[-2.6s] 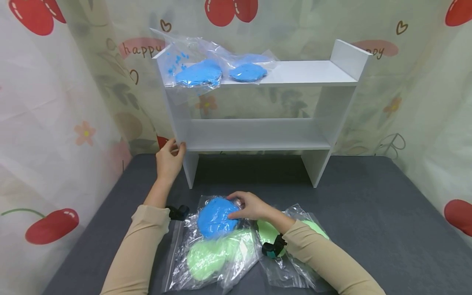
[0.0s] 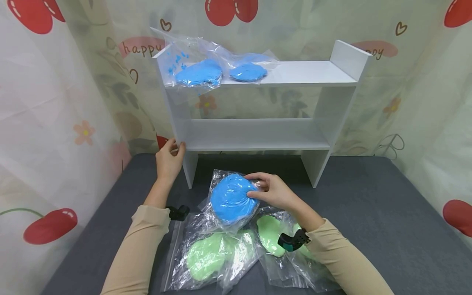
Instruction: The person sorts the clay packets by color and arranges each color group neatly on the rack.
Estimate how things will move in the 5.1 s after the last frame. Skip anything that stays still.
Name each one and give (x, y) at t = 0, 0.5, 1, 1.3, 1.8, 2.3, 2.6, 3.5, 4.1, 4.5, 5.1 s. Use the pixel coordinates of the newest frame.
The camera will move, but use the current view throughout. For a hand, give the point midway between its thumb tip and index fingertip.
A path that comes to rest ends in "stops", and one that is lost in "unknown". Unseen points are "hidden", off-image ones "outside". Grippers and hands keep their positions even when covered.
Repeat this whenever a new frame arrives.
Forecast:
blue clay packet: (234, 198) (237, 193) (241, 187) (244, 183) (249, 178) (256, 170) (262, 159) (272, 138) (284, 124) (297, 111) (316, 94)
right hand: (246, 185) (251, 181) (255, 174) (259, 171) (263, 167) (272, 158) (278, 151) (292, 133) (305, 120) (318, 110) (338, 94)

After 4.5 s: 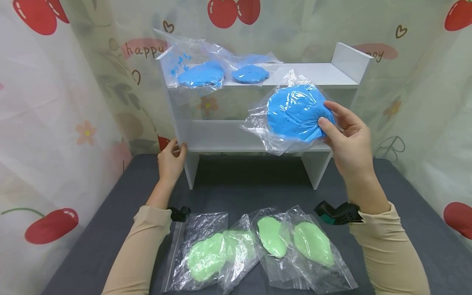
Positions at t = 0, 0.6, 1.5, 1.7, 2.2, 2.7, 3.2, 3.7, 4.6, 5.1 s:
blue clay packet: (299, 113) (317, 96) (336, 76) (343, 70) (343, 62) (335, 57) (329, 54) (317, 60) (310, 68) (310, 69)
right hand: (320, 112) (340, 96) (357, 79) (364, 75) (363, 67) (353, 61) (346, 55) (331, 62) (325, 71) (327, 74)

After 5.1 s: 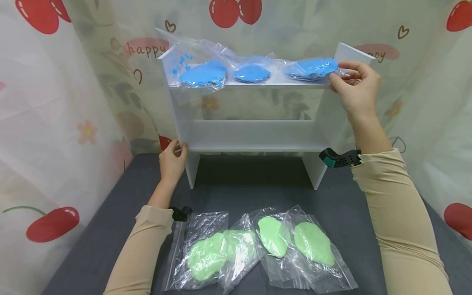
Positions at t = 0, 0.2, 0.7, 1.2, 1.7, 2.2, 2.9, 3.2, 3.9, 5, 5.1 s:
right hand: (329, 75) (330, 76) (325, 89) (301, 120) (287, 153) (281, 180) (284, 204) (288, 210) (292, 220) stops

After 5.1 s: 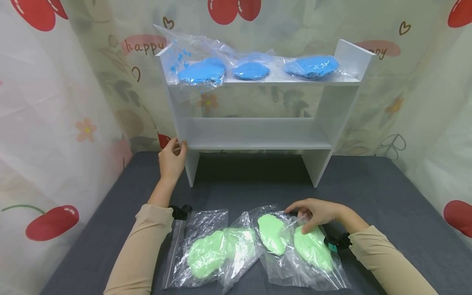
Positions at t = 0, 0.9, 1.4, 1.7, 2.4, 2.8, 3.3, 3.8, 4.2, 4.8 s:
green clay packet: (312, 247) (303, 237) (295, 228) (290, 223) (283, 214) (280, 211) (275, 203) (269, 193) (264, 187) (256, 176)
right hand: (290, 219) (288, 205) (287, 197) (286, 192) (285, 186) (283, 184) (280, 179) (279, 171) (276, 165) (271, 156)

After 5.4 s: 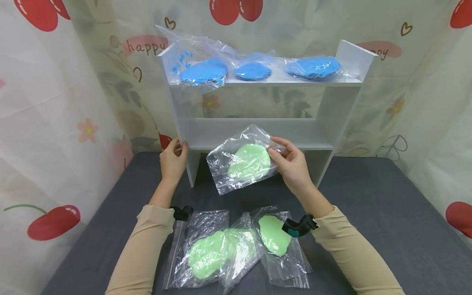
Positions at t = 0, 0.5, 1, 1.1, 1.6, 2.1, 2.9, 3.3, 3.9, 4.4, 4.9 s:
green clay packet: (249, 162) (245, 151) (244, 138) (244, 137) (239, 137) (222, 139) (210, 138) stops
right hand: (269, 145) (267, 137) (267, 130) (268, 130) (259, 134) (238, 144) (222, 151) (217, 152) (222, 163) (229, 176) (241, 187)

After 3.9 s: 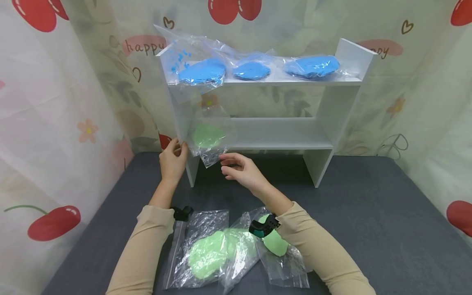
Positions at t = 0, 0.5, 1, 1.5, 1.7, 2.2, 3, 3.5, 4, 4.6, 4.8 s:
right hand: (221, 162) (228, 176) (241, 187) (249, 195) (253, 198) (262, 203) (267, 212) (268, 215) (267, 218) (266, 221) (267, 222)

